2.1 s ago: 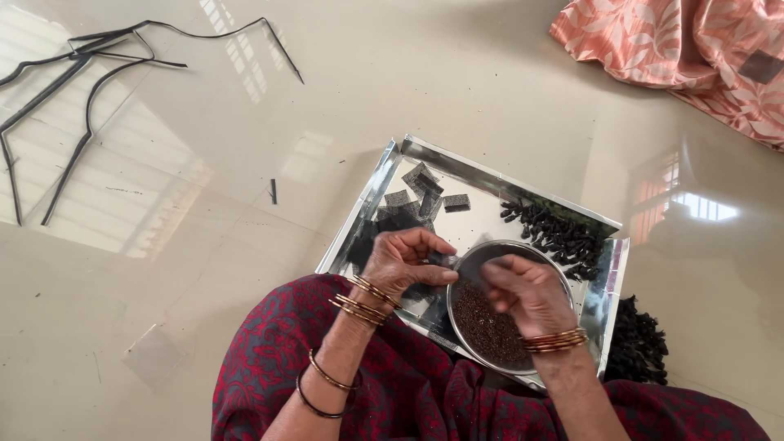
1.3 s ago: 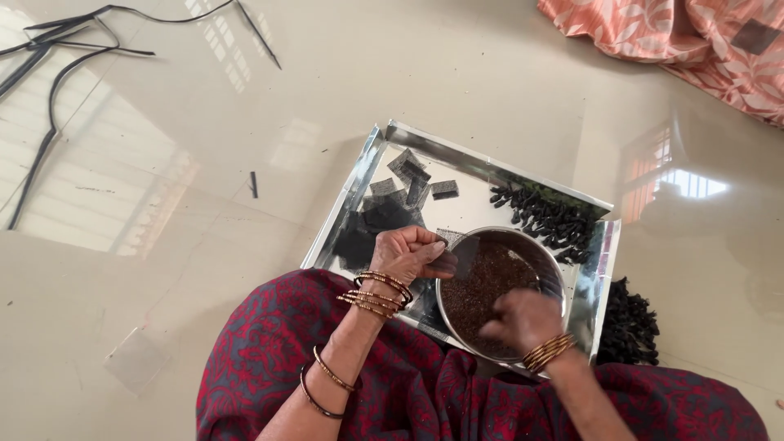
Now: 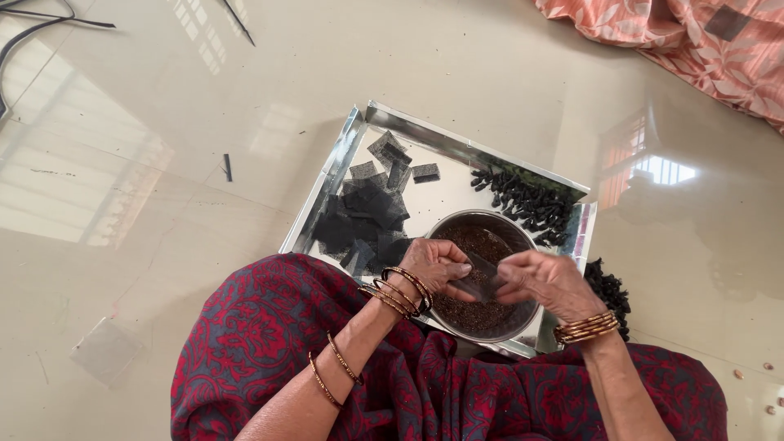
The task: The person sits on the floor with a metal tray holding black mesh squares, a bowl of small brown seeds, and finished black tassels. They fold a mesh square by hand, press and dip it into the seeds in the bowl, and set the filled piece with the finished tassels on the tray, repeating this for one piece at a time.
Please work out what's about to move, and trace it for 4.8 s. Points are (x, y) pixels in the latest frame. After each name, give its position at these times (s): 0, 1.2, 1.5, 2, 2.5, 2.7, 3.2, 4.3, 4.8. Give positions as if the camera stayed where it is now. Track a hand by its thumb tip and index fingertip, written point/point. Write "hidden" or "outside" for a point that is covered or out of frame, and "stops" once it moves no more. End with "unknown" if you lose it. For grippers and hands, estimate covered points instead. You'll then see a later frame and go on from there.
black mesh square: (481, 278) (477, 278) (479, 277) (482, 279) (470, 278) (471, 280) (469, 283) (476, 276) (482, 298)
left hand: (467, 267)/(468, 267) (463, 271)/(464, 267) (461, 266)/(468, 261) (472, 279)/(477, 264) (464, 276)/(461, 270) (459, 279)/(464, 275) (457, 282)/(459, 275) (471, 280)/(479, 270) (472, 285)/(473, 283)
right hand: (505, 271)/(501, 272) (493, 282)/(488, 274) (501, 281)/(495, 270) (505, 282)/(493, 271) (480, 285)/(472, 276) (483, 284)/(476, 275) (476, 286)/(470, 277) (482, 281)/(480, 275) (487, 316)/(490, 270)

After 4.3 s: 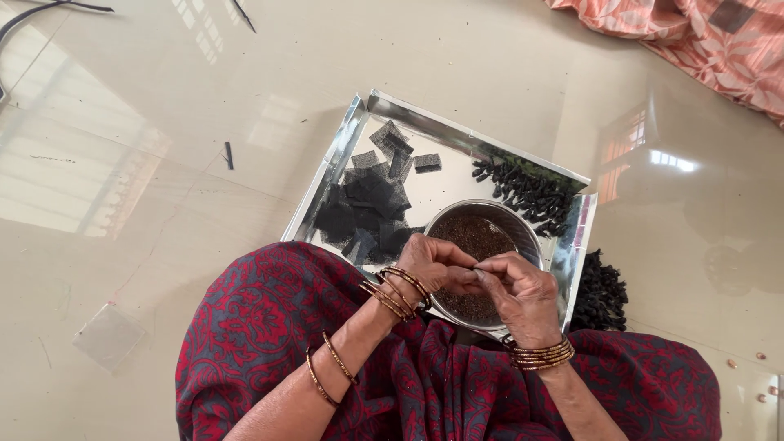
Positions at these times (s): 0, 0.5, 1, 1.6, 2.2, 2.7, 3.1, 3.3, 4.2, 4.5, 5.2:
black mesh square: (474, 269) (479, 291) (470, 315) (486, 305) (469, 316) hidden hidden hidden hidden hidden hidden
left hand: (469, 274)/(477, 263) (470, 278)/(470, 277) (463, 312)/(469, 304) (473, 304)/(479, 297) (463, 317)/(467, 305) (485, 311)/(499, 287) (481, 332)/(495, 303) (479, 309)/(478, 302) (474, 320)/(473, 310) (469, 334)/(499, 305) (465, 318)/(472, 320)
right hand: (480, 274)/(478, 268) (484, 309)/(489, 264) (500, 324)/(491, 312) (493, 312)/(495, 323) (488, 334)/(478, 314) (503, 292)/(497, 300) (505, 306)/(497, 309) (489, 323)/(489, 307) (490, 324)/(489, 318) (514, 300)/(515, 313) (510, 346)/(490, 315)

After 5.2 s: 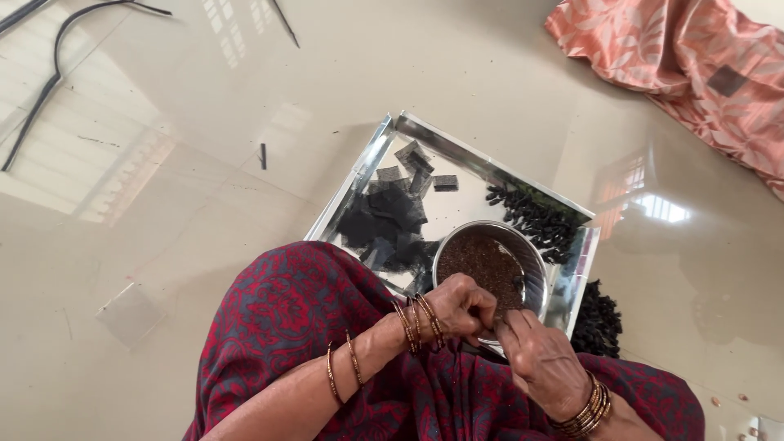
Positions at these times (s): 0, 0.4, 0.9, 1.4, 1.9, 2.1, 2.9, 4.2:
left hand: (475, 326)/(482, 328) (485, 325)/(493, 323) (481, 311)/(482, 310) (487, 327)/(488, 323) (487, 345)/(504, 338) (485, 320)/(484, 322) (487, 336)/(487, 334) (516, 352)/(555, 325)
right hand: (514, 356)/(498, 325) (501, 328)/(495, 329) (501, 340)/(500, 307) (509, 347)/(504, 329) (517, 332)/(511, 341) (519, 323)/(518, 324) (504, 354)/(502, 339) (531, 325)/(533, 337)

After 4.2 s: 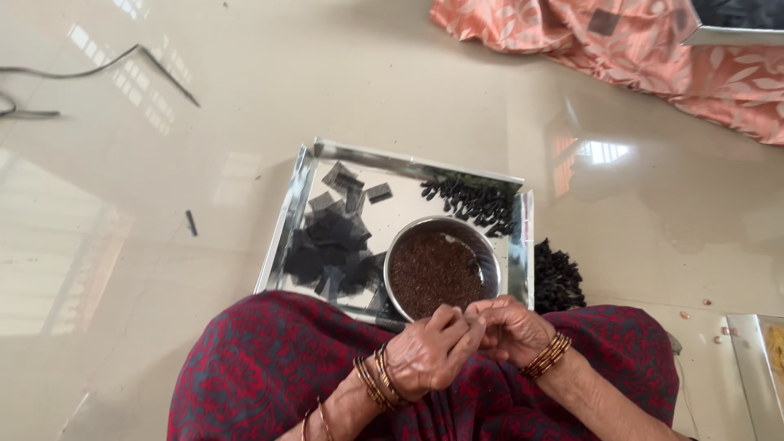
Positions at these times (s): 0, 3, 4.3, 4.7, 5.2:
black mesh square: hidden hidden (352, 249) (402, 261) (405, 263)
left hand: (459, 352)/(482, 315) (307, 433)/(347, 393) (351, 249)/(354, 256) (390, 257)/(390, 267) (387, 262)/(387, 271)
right hand: (479, 314)/(485, 325) (503, 238)/(500, 243) (439, 256)/(432, 254) (421, 266)/(415, 274) (424, 264)/(421, 274)

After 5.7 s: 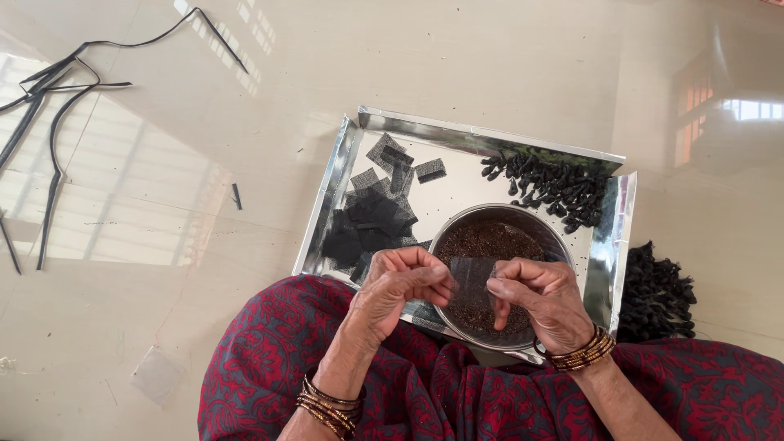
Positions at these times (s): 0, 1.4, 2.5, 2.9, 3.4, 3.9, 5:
black mesh square: (472, 281) (463, 268) (470, 281) (470, 280) (471, 288) (476, 287) (484, 293)
left hand: (440, 265)/(443, 274) (453, 265)/(454, 267) (456, 283)/(460, 280) (456, 283)/(461, 279) (463, 290)/(471, 288) (459, 288)/(462, 285) (461, 288)/(460, 286)
right hand: (495, 284)/(494, 298) (509, 308)/(499, 287) (517, 283)/(526, 301) (487, 330)/(489, 329) (481, 289)/(478, 282) (506, 293)/(497, 281) (502, 292)/(498, 288)

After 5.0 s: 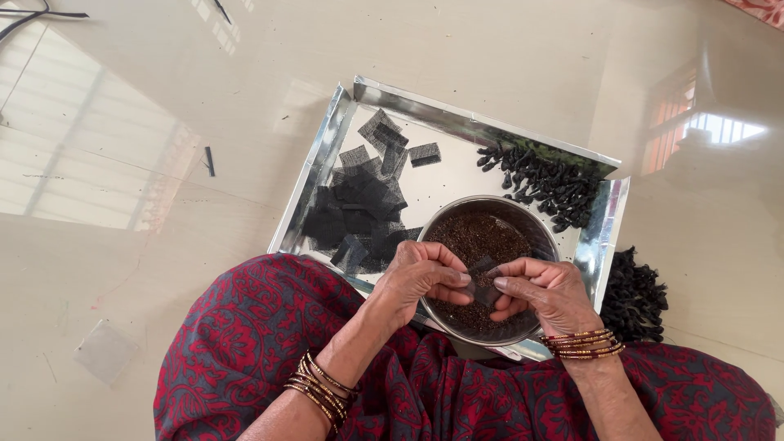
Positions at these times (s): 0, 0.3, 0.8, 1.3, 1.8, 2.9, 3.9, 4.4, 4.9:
black mesh square: (484, 281) (483, 283) (481, 287) (478, 281) (474, 268) hidden (478, 265) (489, 286) (488, 294)
left hand: (464, 274)/(462, 272) (466, 275)/(466, 266) (465, 271)/(469, 267) (456, 265)/(467, 263) (461, 268)/(467, 261) (450, 265)/(454, 248) (471, 258)/(477, 259) (476, 279)/(476, 278) (480, 302)/(481, 282)
right hand: (501, 281)/(496, 277) (502, 281)/(497, 276) (501, 281)/(493, 274) (505, 282)/(493, 270) (487, 278)/(482, 264) (472, 284)/(464, 266) (483, 265)/(481, 259) (501, 283)/(499, 273) (519, 319)/(497, 290)

